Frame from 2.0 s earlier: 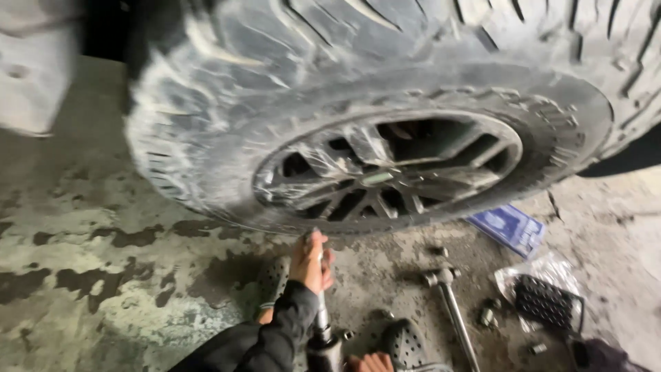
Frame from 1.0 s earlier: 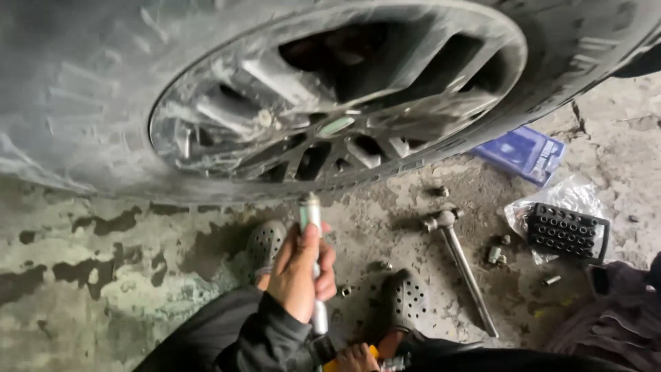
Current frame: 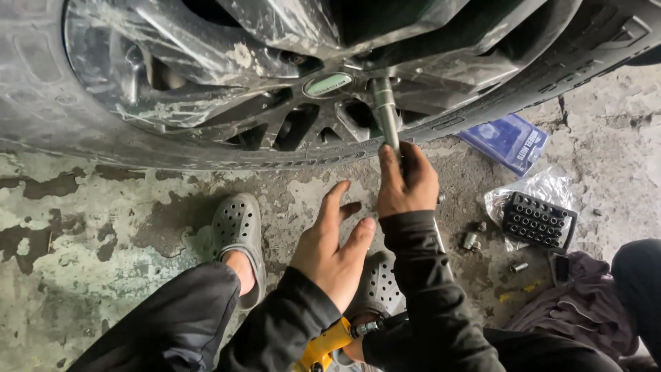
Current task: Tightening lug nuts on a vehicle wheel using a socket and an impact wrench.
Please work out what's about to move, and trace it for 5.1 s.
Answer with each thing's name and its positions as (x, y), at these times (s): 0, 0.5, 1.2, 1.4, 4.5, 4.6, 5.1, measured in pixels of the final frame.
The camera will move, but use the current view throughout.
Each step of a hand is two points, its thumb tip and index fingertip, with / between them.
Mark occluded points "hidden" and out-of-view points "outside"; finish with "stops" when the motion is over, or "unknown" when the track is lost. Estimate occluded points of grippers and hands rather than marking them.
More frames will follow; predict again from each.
silver socket with extension bar: (389, 126) (386, 129) (387, 130) (387, 125) (396, 141) (406, 143) (408, 144)
left hand: (370, 220)/(343, 182) (379, 131)/(379, 132) (390, 132)/(389, 134) (394, 131)/(391, 134) unknown
right hand: (386, 146)/(387, 150) (405, 141)/(383, 147) (414, 160)/(385, 171) (413, 158)/(383, 173) (446, 116)/(383, 133) (433, 119)/(390, 138) (404, 174)/(402, 145)

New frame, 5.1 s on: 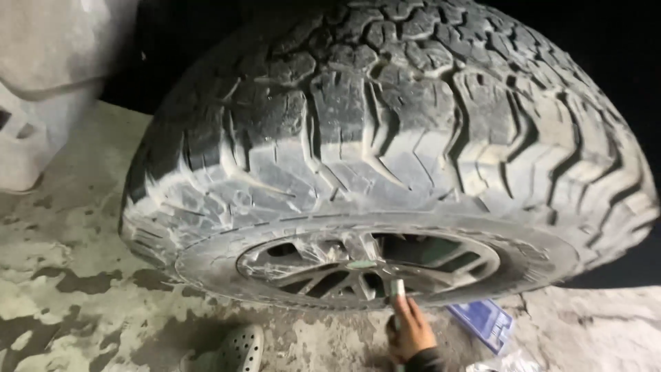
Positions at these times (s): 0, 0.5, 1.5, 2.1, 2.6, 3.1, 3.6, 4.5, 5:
silver socket with extension bar: (400, 305) (316, 343) (301, 336) (301, 336) (301, 335) (298, 333) (291, 356) (277, 351) (228, 340)
metal lug nut: hidden hidden (389, 275) hidden hidden hidden (381, 257) (374, 359) outside

